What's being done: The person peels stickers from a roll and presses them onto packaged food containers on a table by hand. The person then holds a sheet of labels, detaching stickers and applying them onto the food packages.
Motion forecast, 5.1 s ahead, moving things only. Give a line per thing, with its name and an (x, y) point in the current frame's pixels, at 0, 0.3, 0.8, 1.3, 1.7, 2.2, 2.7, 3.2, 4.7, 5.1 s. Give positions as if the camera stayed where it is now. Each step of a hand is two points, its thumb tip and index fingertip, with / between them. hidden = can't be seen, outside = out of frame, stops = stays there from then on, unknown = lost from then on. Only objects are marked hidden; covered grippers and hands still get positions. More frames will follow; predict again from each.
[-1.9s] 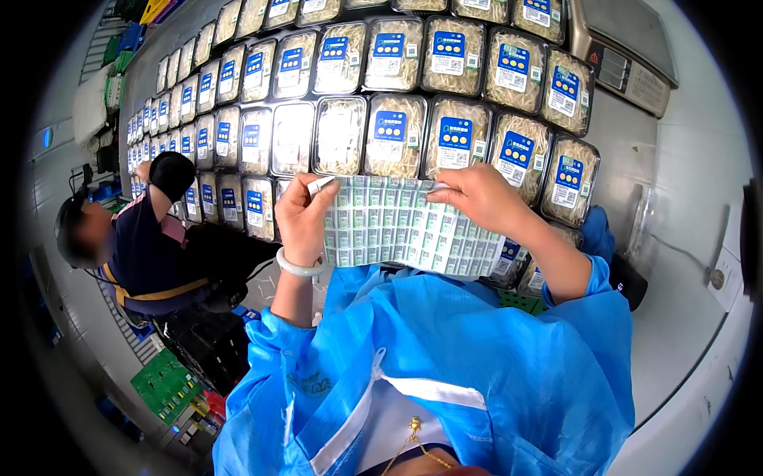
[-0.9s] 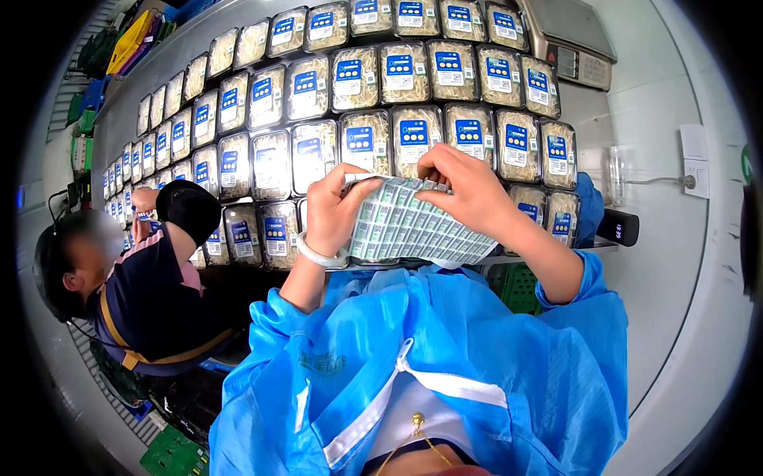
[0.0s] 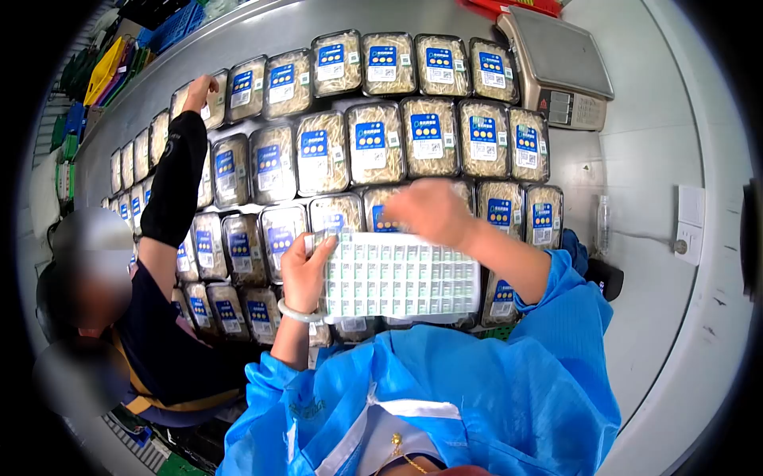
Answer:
sheet of green and white stickers: (397, 276) (389, 262) (394, 248) (388, 249) (384, 247) (371, 244) (351, 229) (356, 242) (328, 255) (318, 261)
left hand: (332, 241)/(329, 244) (333, 233)/(331, 239) (346, 219)/(345, 222) (344, 226)/(342, 227) (342, 225)/(342, 224) (333, 227)/(334, 225) (311, 220)/(316, 222) (319, 226)/(317, 219) (268, 255)/(275, 252) (261, 260)/(268, 256)
right hand: (388, 209)/(390, 201) (491, 56)/(493, 60) (481, 49)/(488, 49) (440, 50)/(453, 44) (379, 46)/(385, 37) (327, 40)/(333, 34) (294, 91)/(300, 79) (320, 218)/(314, 211) (372, 116)/(383, 102) (305, 128)/(307, 119)

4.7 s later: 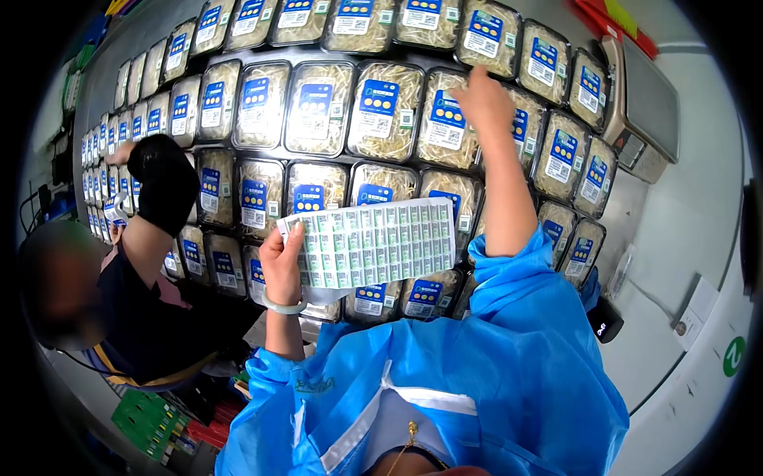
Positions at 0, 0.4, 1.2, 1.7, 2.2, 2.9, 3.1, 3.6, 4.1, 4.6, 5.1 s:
sheet of green and white stickers: (373, 243) (361, 248) (347, 285) (360, 337) (407, 374) (420, 386) (397, 353) (384, 350) (377, 354) (343, 343) (290, 330)
left hand: (298, 227)/(307, 224) (288, 232)/(296, 227) (253, 282)/(266, 274) (275, 330)/(253, 326) (391, 365)/(379, 359) (406, 362)/(403, 351) (377, 343)/(371, 333) (362, 345)/(357, 338) (356, 351)/(349, 344) (324, 337)/(318, 330) (275, 321)/(271, 314)
right hand: (462, 89)/(478, 79) (377, 76)/(381, 66) (420, 257)/(423, 216) (422, 318)/(424, 301) (447, 358)/(457, 350) (443, 366)/(448, 365) (530, 300)/(529, 290) (557, 228)/(567, 228) (508, 208)/(515, 194) (456, 202)/(468, 189) (373, 191)/(382, 178)

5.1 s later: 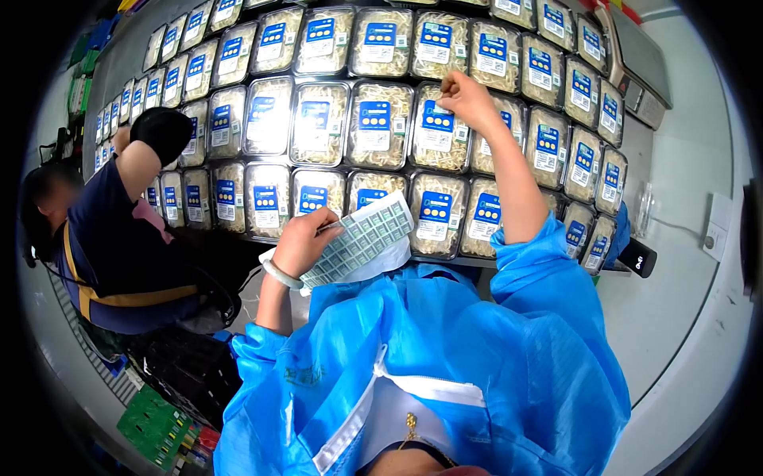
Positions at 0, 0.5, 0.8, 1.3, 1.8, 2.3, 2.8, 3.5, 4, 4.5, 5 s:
sheet of green and white stickers: (358, 242) (351, 230) (361, 240) (385, 277) (423, 315) (432, 323) (434, 324) (447, 292) (444, 286) (424, 285) (399, 287)
left hand: (340, 230)/(335, 224) (335, 217)/(331, 207) (331, 232)/(327, 204) (310, 240)/(311, 238) (375, 280)/(371, 268) (383, 284)/(380, 275) (387, 283)/(383, 275) (401, 250)/(399, 245) (400, 239)/(395, 236) (366, 247)/(365, 240) (333, 255)/(334, 249)
right hand: (442, 99)/(448, 90) (381, 142)/(393, 114) (393, 229)/(404, 214) (434, 265)/(451, 257) (471, 300)/(487, 295) (478, 310)/(495, 292) (434, 299)/(449, 286) (528, 278)/(530, 268) (580, 224)/(580, 226) (541, 213)/(546, 210) (516, 205)/(521, 197)

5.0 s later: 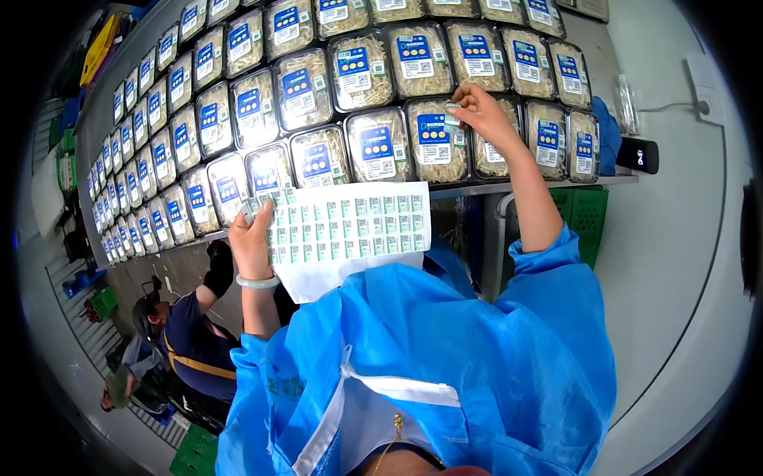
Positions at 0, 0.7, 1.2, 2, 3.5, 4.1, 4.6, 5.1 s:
sheet of green and white stickers: (346, 226) (328, 233) (310, 234) (281, 237) (218, 237) (227, 252) (177, 243) (172, 242)
left hand: (266, 205)/(269, 200) (254, 219)/(257, 214) (243, 227)/(248, 224) (225, 235)/(228, 229) (188, 211)/(199, 218) (173, 257)/(184, 259) (136, 243)/(141, 241) (137, 233)/(142, 236)
right hand: (450, 109)/(455, 102) (416, 111)/(423, 96) (368, 129)/(370, 113) (265, 200)/(267, 179) (192, 209)/(190, 200) (205, 203)/(205, 198) (256, 171)/(265, 170) (216, 184)/(220, 175)

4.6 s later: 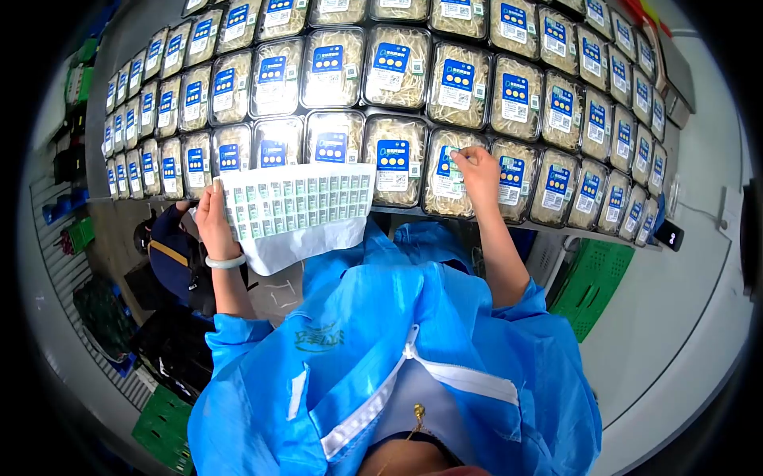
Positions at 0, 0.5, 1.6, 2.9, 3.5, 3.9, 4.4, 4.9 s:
sheet of green and white stickers: (298, 205) (284, 199) (262, 209) (265, 163) (300, 163) (349, 162) (350, 115) (332, 75)
left hand: (216, 187)/(226, 185) (214, 169)/(222, 177) (201, 184)/(209, 187) (170, 151)/(188, 141) (199, 155)/(182, 153) (332, 158)/(309, 150) (331, 91)/(324, 87) (332, 54)/(331, 49)
right hand: (454, 154)/(460, 157) (392, 146)/(402, 138) (402, 98)/(416, 95) (344, 136)/(358, 105) (376, 129)/(381, 122) (383, 135)/(390, 122) (435, 93)/(445, 103) (372, 61)/(388, 43)

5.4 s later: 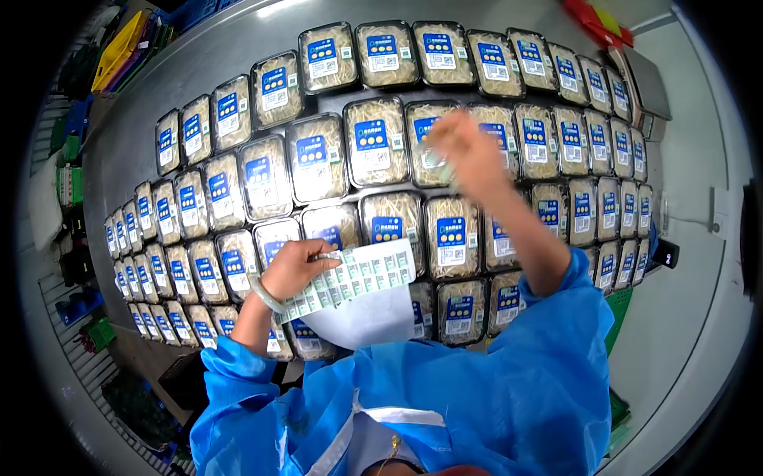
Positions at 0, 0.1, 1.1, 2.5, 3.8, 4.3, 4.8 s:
sheet of green and white stickers: (352, 280) (349, 277) (347, 266) (328, 260) (343, 352) (347, 360) (336, 353)
left hand: (337, 266)/(331, 262) (336, 262)/(330, 258) (336, 256)/(334, 252) (314, 251)/(311, 246) (272, 334)/(274, 332) (282, 348)/(280, 351) (288, 335)/(286, 333)
right hand: (426, 149)/(425, 139) (463, 79)/(462, 78) (428, 32)/(434, 25) (296, 69)/(302, 54) (390, 330)/(413, 321) (379, 343)/(384, 319) (348, 339)/(338, 326)

